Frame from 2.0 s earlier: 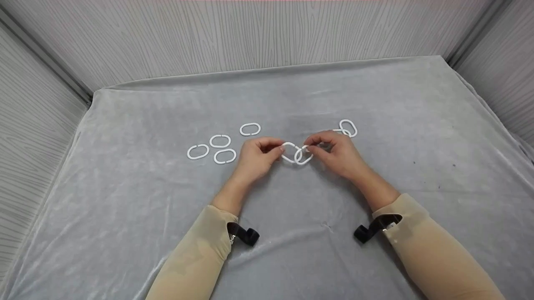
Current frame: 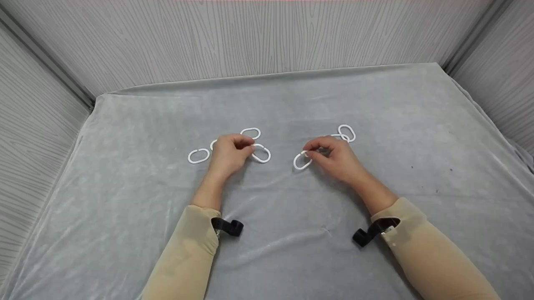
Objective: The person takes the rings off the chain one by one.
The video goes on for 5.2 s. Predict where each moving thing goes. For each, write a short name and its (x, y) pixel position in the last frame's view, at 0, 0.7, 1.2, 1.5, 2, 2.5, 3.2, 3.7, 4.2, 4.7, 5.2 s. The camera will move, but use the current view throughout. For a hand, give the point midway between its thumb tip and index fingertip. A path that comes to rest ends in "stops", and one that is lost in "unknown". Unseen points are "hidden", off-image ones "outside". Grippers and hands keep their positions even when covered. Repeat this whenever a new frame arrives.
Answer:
white plastic oval ring: hidden (303, 159) (302, 158) (302, 157) (300, 157) (296, 153) stops
chain of white plastic rings: hidden (335, 139) (336, 139) (335, 139) (334, 139) (330, 141) (328, 141) stops

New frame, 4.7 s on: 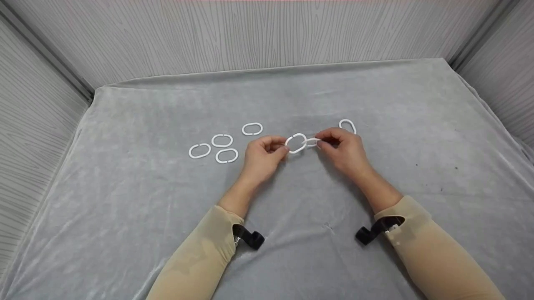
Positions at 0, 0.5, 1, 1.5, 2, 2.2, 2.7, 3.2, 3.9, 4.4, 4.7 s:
white plastic oval ring: (296, 143) (299, 147) (302, 153) (303, 156) (304, 158) stops
chain of white plastic rings: (330, 137) (328, 137) (324, 139) (323, 139) stops
left hand: (284, 142) (286, 144) (290, 148) (292, 150) stops

